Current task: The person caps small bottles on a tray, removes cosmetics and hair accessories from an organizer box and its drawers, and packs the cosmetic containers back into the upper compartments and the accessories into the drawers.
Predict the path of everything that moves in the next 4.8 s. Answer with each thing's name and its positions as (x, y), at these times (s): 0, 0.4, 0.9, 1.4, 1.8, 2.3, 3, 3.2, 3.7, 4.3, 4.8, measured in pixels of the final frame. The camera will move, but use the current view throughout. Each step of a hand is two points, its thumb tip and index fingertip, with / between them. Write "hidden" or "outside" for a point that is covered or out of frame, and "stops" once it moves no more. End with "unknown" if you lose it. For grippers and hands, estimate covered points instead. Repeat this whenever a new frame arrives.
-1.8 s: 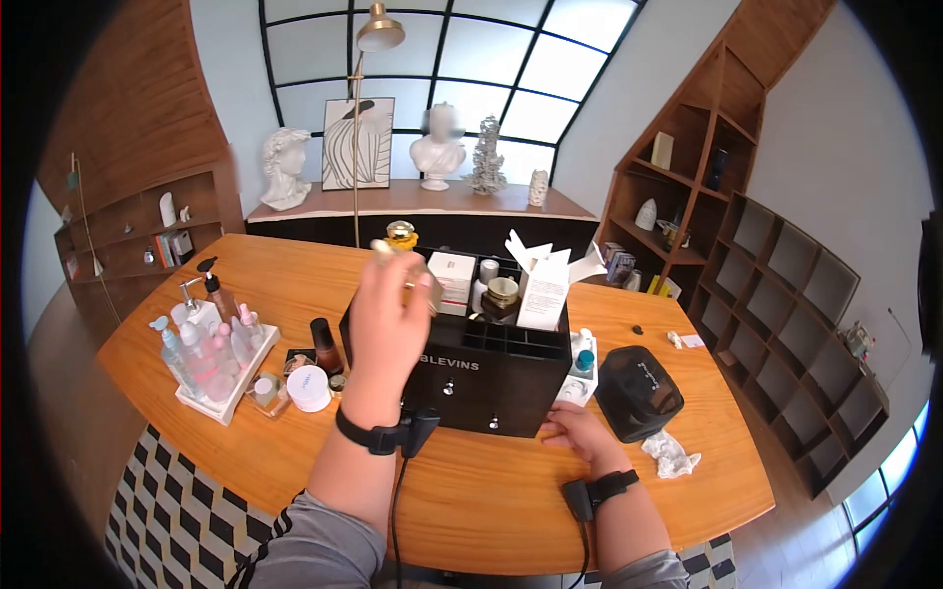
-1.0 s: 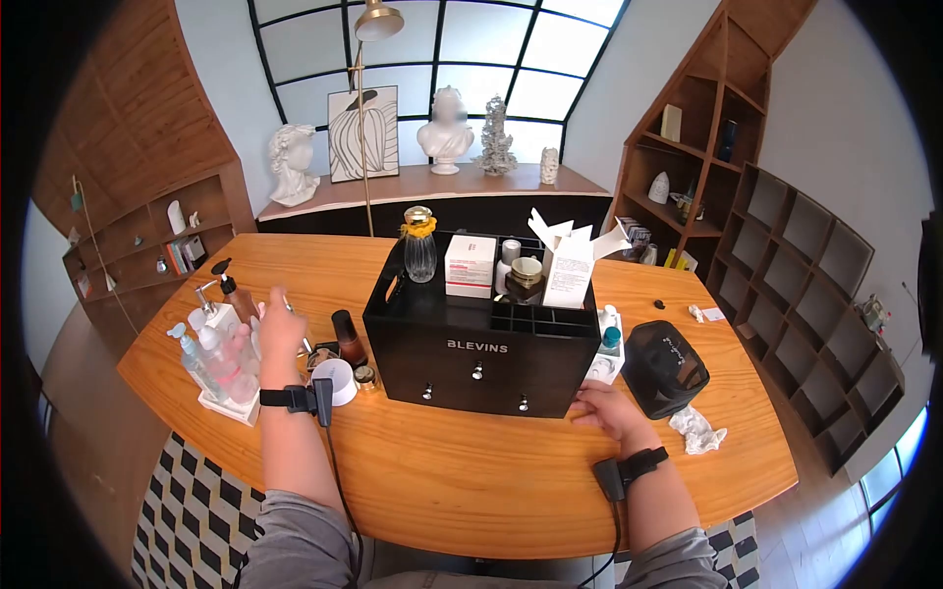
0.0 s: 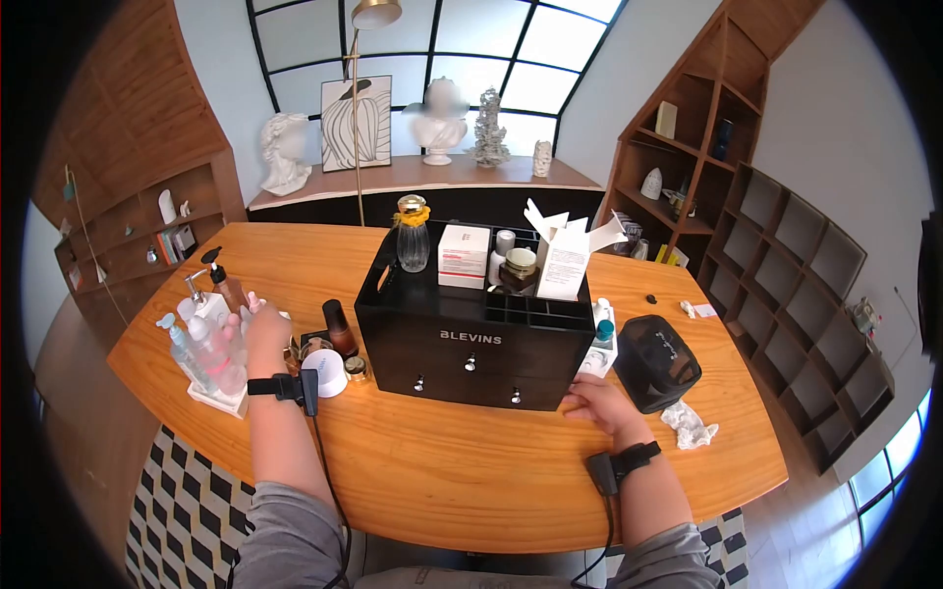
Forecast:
glass perfume bottle with yellow ribbon: (413, 237) (413, 237) (417, 239) (424, 267) (421, 269) (312, 258) (341, 311) (349, 305) hidden hidden hidden
left hand: (275, 318)/(269, 308) (361, 250)/(348, 224) (417, 233)/(409, 202) (421, 268)/(423, 233) (410, 284)/(408, 254) (300, 279)/(280, 252) (340, 323)/(330, 296) (356, 320)/(345, 297) (387, 323)/(380, 314) (360, 250)/(355, 217) (456, 288)/(462, 238)

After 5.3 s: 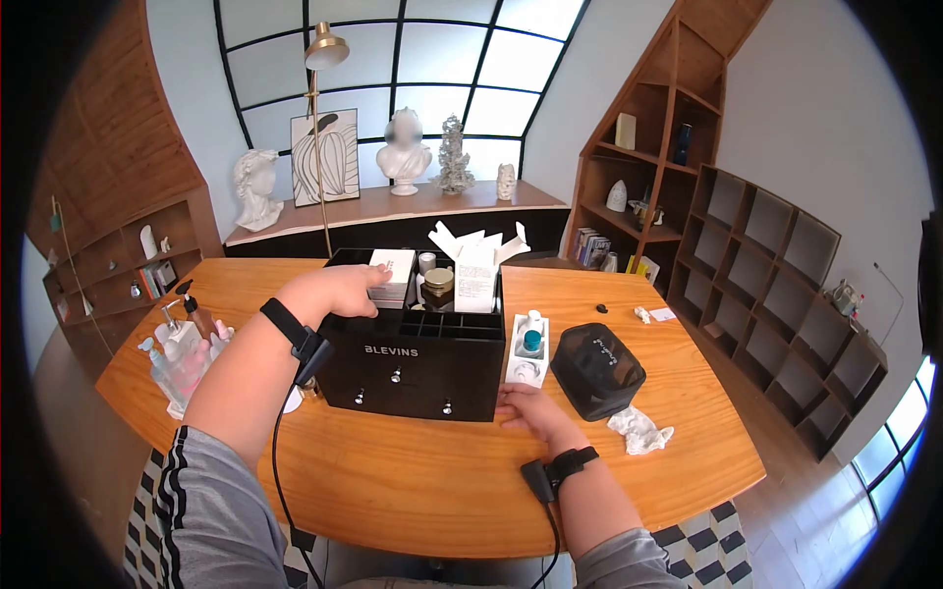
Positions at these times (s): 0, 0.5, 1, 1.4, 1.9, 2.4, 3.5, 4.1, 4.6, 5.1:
white box with red stripe: (392, 278) (391, 276) (396, 279) (396, 279) (383, 297) (383, 301) (245, 367) (273, 424) (264, 420) (264, 420)
left hand: (371, 313)/(385, 272) (374, 317)/(381, 281) (392, 294)/(399, 270) (384, 302)/(391, 262) (372, 310)/(378, 272) (375, 334)/(379, 268) (244, 396)/(213, 328) (277, 453)/(257, 395) (402, 428)/(414, 420) (407, 413)/(416, 416)

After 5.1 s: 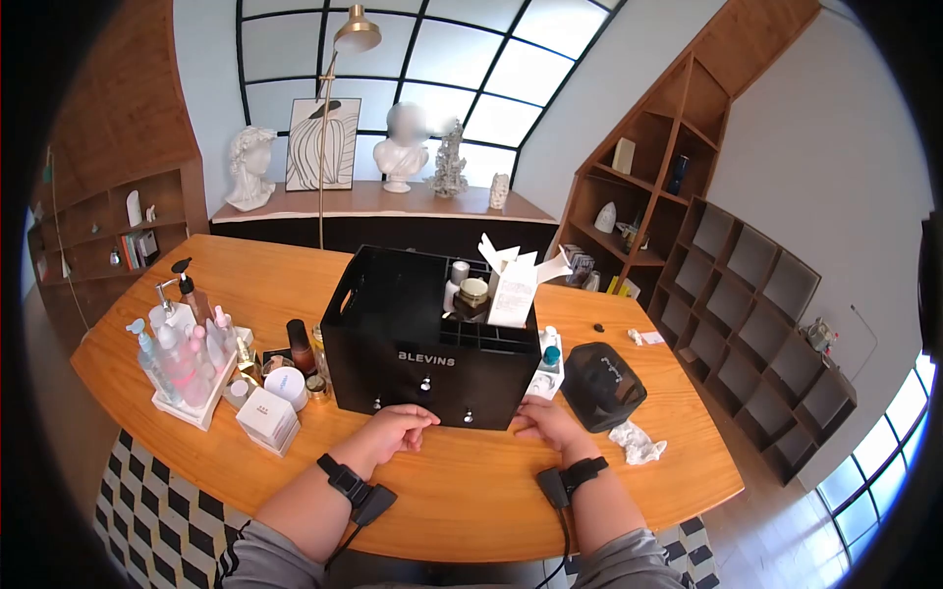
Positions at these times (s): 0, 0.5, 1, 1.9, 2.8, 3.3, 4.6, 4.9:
tall open white carton: (513, 293) (513, 293) (518, 295) (518, 301) (611, 296) (583, 358) (481, 415) (481, 415)
right hand: (521, 408)/(510, 404) (556, 326)/(551, 310) (524, 306)/(542, 266) (532, 312)/(529, 296) (631, 342)/(658, 307) (605, 373)/(608, 335) (482, 325)/(488, 298) (461, 314)/(469, 275)

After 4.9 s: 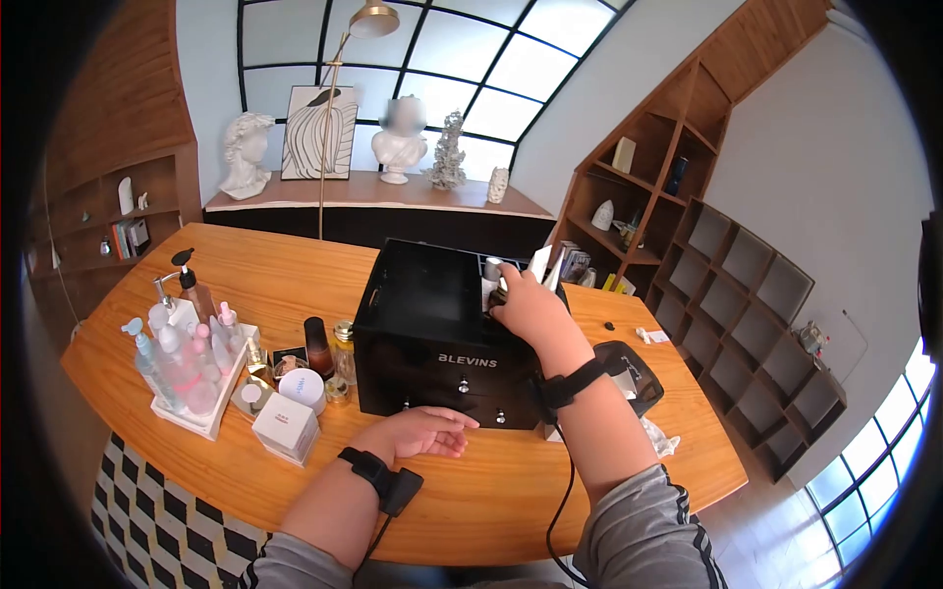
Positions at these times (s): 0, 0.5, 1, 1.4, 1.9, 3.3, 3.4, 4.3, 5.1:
brown jar with gold lid: (500, 296) (505, 294) (509, 288) (579, 296) (574, 441) (585, 462) stops
small square beige bottle: hidden hidden hidden (548, 317) (562, 457) stops
wide white tube: (539, 265) (539, 265) (539, 265) (539, 265) (539, 265) (539, 265) (539, 265) (530, 287) (533, 295)
slim pale grey tube: (554, 271) (554, 271) (554, 271) (554, 271) (554, 271) (554, 271) (554, 271) (547, 295) (545, 301)
right hand: (496, 313)/(503, 273) (496, 309)/(505, 280) (501, 304)/(512, 274) (567, 310)/(582, 266) (562, 456)/(569, 425) (579, 475)/(588, 453) (578, 475)/(584, 449) (538, 251)/(557, 234) (549, 271)/(556, 271)

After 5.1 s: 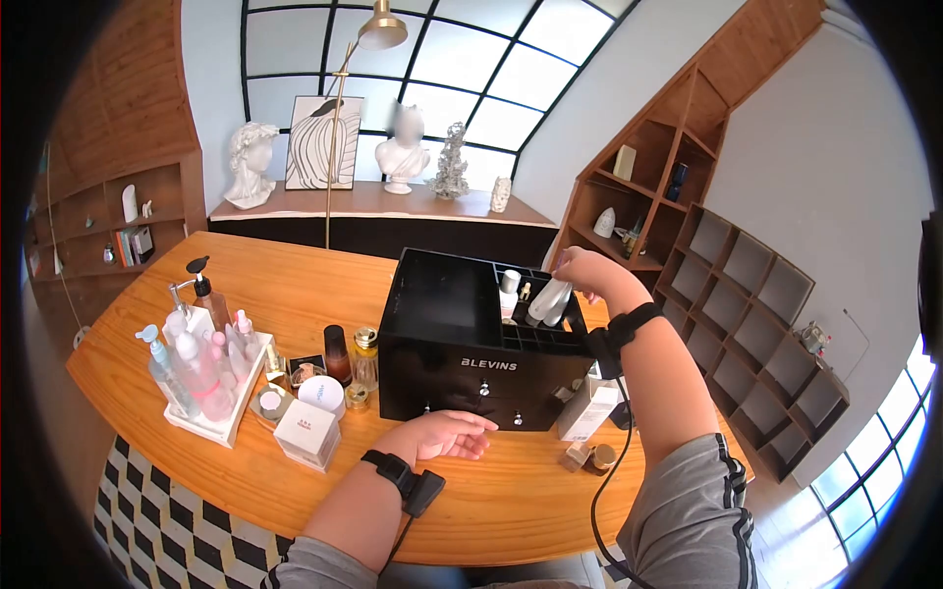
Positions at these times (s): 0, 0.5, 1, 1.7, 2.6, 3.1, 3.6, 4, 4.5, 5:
wide white tube: (547, 300) (554, 282) (656, 340) (631, 419) (629, 424) (620, 418) (610, 434) stops
slim pale grey tube: (558, 306) (567, 293) hidden hidden hidden (641, 414) (636, 411) (643, 414) (656, 402) (656, 402)
right hand: (562, 277)/(568, 277) (583, 249)/(582, 252) (695, 305)/(689, 299) (659, 394)/(653, 391) (657, 402)/(654, 393) (650, 398)/(647, 389) (641, 397)/(640, 389) (644, 397)/(642, 387) (643, 434)/(634, 430) (629, 462)/(607, 430)

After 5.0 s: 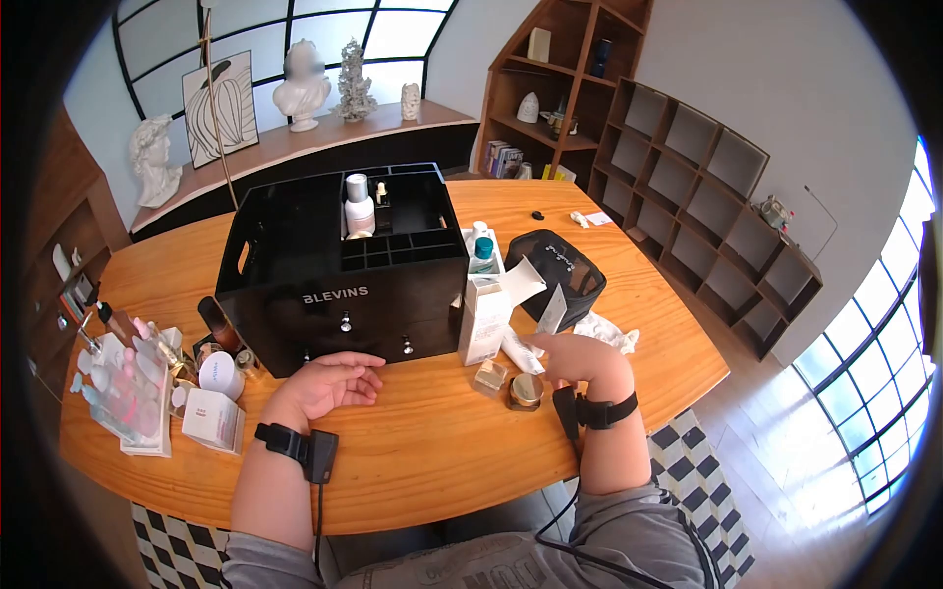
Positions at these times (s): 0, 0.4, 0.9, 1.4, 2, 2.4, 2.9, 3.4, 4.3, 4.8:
wide white tube: (519, 350) (518, 351) (525, 335) (533, 330) (530, 332) (528, 336) (515, 348) stops
right hand: (557, 381)/(525, 342) (542, 386)/(515, 337) (547, 338)/(551, 343) (555, 306)/(562, 314) (549, 307)/(551, 306) (535, 331)/(539, 318) (568, 298)/(572, 294) (346, 188)/(345, 179) (359, 192)/(362, 183) (357, 195)/(363, 183)

